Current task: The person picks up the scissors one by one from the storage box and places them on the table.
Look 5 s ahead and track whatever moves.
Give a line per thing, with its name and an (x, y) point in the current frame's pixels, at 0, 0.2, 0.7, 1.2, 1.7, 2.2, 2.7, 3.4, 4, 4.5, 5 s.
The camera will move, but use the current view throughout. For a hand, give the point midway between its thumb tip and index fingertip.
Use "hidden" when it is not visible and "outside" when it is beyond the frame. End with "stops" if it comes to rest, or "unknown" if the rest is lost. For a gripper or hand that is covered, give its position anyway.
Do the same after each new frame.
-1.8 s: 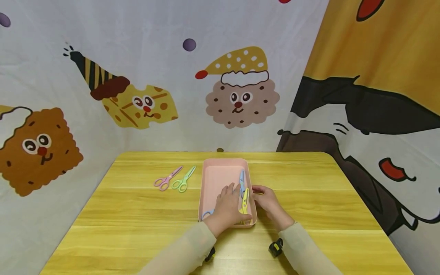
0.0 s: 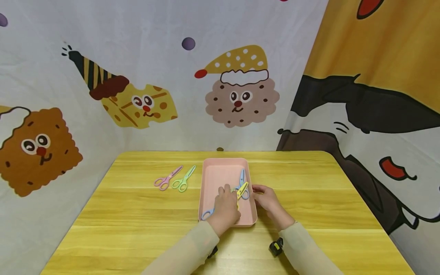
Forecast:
yellow scissors: (239, 193) (239, 192) (238, 194) (236, 193) (235, 190) (232, 188) (229, 186) (223, 182) (219, 178) (214, 176) (210, 174)
left hand: (237, 207) (236, 207) (235, 209) (233, 208) (233, 202) (232, 196) (229, 194) (223, 187) (219, 184) (214, 182) (208, 180)

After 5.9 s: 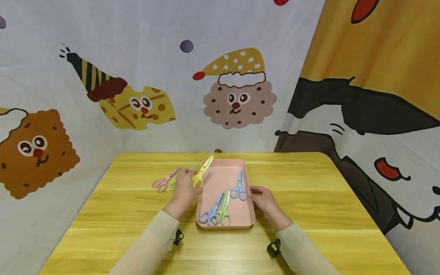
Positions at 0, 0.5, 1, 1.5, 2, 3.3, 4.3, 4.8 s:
yellow scissors: (200, 174) (195, 173) (189, 173) (184, 174) (180, 174) (168, 174) (159, 175) (155, 176)
left hand: (200, 180) (194, 180) (189, 180) (185, 179) (181, 180) (167, 180) (159, 180) (152, 182)

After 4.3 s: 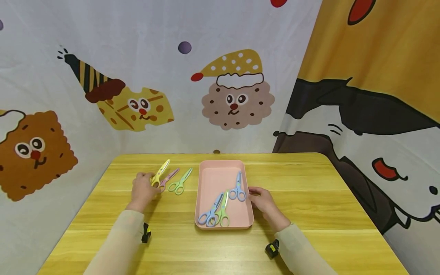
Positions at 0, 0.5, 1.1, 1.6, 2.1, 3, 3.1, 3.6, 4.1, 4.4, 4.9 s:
yellow scissors: (157, 176) (153, 177) (148, 179) (146, 179) (146, 180) (146, 181) (146, 181) (148, 180) stops
left hand: (157, 181) (150, 183) (144, 185) (140, 185) (139, 186) (140, 188) (140, 188) (143, 185) (143, 185) (143, 184) (149, 175)

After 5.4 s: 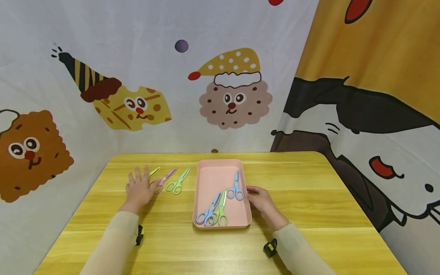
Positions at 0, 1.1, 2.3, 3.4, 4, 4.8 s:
left hand: (153, 173) (178, 167) (202, 169) (222, 175) (231, 181) (239, 187)

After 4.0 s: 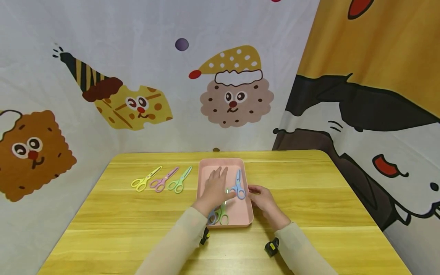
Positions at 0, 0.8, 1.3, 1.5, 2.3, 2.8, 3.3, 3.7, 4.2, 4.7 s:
left hand: (233, 180) (241, 186) (244, 186) (244, 187) (243, 195) (243, 196) (240, 195) (240, 197) (237, 197) (234, 195)

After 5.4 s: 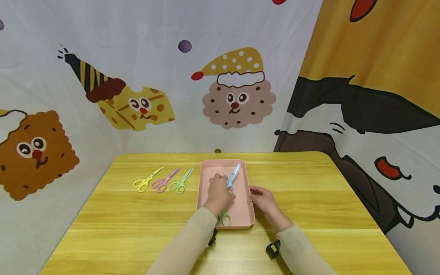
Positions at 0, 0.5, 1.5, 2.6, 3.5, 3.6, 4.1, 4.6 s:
light blue scissors: (232, 179) (228, 176) (226, 175) (212, 171) (200, 172) (198, 174) (192, 176) (185, 181)
left hand: (233, 190) (228, 187) (225, 184) (212, 180) (200, 181) (198, 182) (192, 184) (185, 189)

